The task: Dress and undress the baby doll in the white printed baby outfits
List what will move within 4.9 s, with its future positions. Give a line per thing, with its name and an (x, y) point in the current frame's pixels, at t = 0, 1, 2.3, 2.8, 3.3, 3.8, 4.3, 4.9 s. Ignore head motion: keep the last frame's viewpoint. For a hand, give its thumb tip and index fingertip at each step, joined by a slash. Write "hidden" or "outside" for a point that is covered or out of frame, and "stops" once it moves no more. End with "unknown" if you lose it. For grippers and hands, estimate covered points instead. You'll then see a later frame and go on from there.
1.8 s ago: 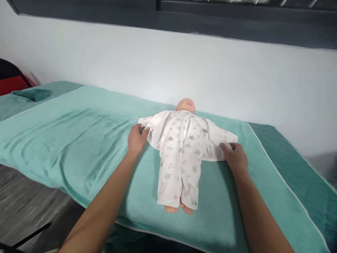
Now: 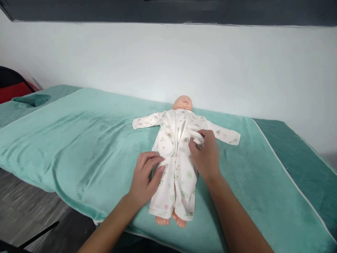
left hand: (161, 168)/(164, 162) (165, 214)/(183, 206) (151, 210)/(160, 210) (176, 114)/(181, 118) (183, 110)/(183, 114) (183, 109)/(183, 111) (184, 109)/(182, 108) (182, 112)/(180, 107)
right hand: (192, 139)/(195, 135) (192, 151)/(203, 147) (191, 144)/(189, 149) (189, 114)/(193, 114) (188, 107)/(188, 112) (183, 110)/(183, 111) (181, 115)/(182, 114) (183, 114)/(184, 110)

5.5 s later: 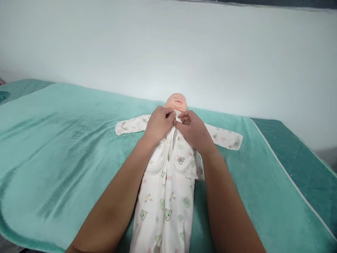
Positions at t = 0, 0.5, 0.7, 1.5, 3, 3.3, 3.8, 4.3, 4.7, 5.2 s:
left hand: (173, 113)/(176, 118) (170, 116)/(175, 116) (167, 117)/(173, 118) (176, 122)/(176, 125) (176, 128)/(174, 121) (172, 132)/(172, 128) (171, 145)/(169, 149) (178, 137)/(174, 139) (177, 138)/(174, 138) (177, 140)/(173, 138)
right hand: (175, 121)/(179, 118) (177, 120)/(173, 120) (176, 124)/(175, 120) (179, 128)/(182, 130) (175, 134)/(176, 124) (174, 146)/(182, 142) (177, 141)/(186, 150) (177, 133)/(178, 144) (176, 134)/(179, 148) (174, 142)/(177, 140)

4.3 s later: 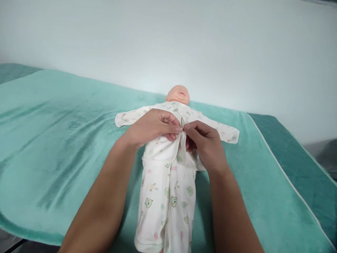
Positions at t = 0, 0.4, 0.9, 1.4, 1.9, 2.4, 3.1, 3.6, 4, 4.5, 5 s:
white printed baby pants: (168, 197) (168, 197) (168, 197) (168, 197) (168, 197) (168, 197) (168, 197) (168, 197) (169, 194) (173, 183) (173, 186)
left hand: (184, 128)/(180, 130) (183, 129)/(179, 129) (182, 132)/(178, 130) (182, 132)/(175, 128) (171, 112)/(173, 112) (143, 121)/(144, 108) (107, 121)/(112, 114) (138, 176)/(146, 168) (152, 246)/(157, 226) (148, 218)/(157, 211) (145, 159)/(146, 145)
right hand: (183, 124)/(184, 135) (182, 125)/(184, 139) (180, 133)/(182, 132) (177, 136)/(180, 131) (193, 123)/(194, 121) (206, 128)/(206, 120) (235, 135)/(236, 131) (195, 177)/(197, 174) (175, 249)/(181, 228) (192, 217)/(185, 215) (202, 162)/(203, 144)

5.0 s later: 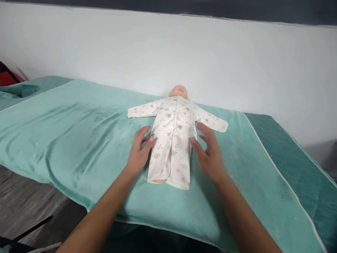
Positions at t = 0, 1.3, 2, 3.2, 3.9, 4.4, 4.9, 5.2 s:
white baby outfit with teal prints: hidden hidden hidden outside (51, 219) (167, 130) (239, 167) (241, 155)
left hand: (151, 139)/(152, 130) (132, 115)/(136, 107) (131, 119)/(132, 110) outside unknown
right hand: (192, 140)/(194, 128) (226, 127)/(220, 121) (203, 130)/(200, 118) (196, 162)/(191, 151) (201, 167)/(195, 160) (157, 148)/(170, 119) (242, 148)/(250, 143) (197, 112)/(199, 105)

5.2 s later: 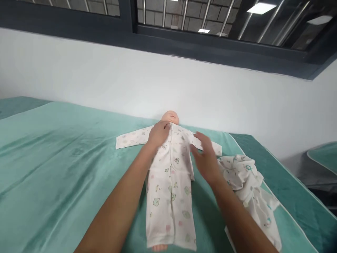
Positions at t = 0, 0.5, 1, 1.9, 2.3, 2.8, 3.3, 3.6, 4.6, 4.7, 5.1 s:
white printed baby shirt: (171, 149) (171, 148) (170, 147) (171, 147) (170, 148) (170, 147) (170, 146) (170, 147) (170, 145) (173, 144) (167, 139)
left hand: (168, 125)/(172, 126) (169, 128)/(177, 128) (171, 134)/(174, 134) (173, 134)/(175, 135) (172, 138)/(171, 144) (172, 147)/(170, 147) (173, 146)/(170, 148) (174, 147)/(172, 148) (163, 141)/(164, 139) (163, 140)/(163, 140) (131, 131)/(131, 127)
right hand: (193, 143)/(193, 135) (178, 131)/(178, 126) (180, 140)/(176, 137) (181, 145)/(177, 144) (185, 146)/(179, 147) (182, 147)/(174, 148) (181, 147)/(173, 148) (180, 148)/(172, 150) (189, 143)/(186, 144) unknown

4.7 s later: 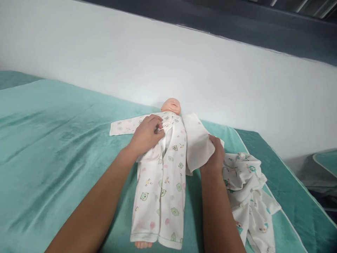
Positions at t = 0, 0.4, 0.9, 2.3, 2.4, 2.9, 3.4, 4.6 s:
baby doll: (166, 149) (166, 149) (166, 149) (174, 149) (173, 149) (167, 148) (168, 148) (156, 141)
white printed baby shirt: (172, 135) (166, 130) (167, 132) (150, 138) (148, 139) (142, 138) (193, 147) (191, 145)
left hand: (161, 131)/(161, 130) (127, 117)/(127, 113) (149, 122)/(154, 115) (135, 124)/(139, 121) (134, 123)/(136, 113) (135, 122)/(136, 117) (145, 120)/(151, 112) (179, 124)/(185, 114)

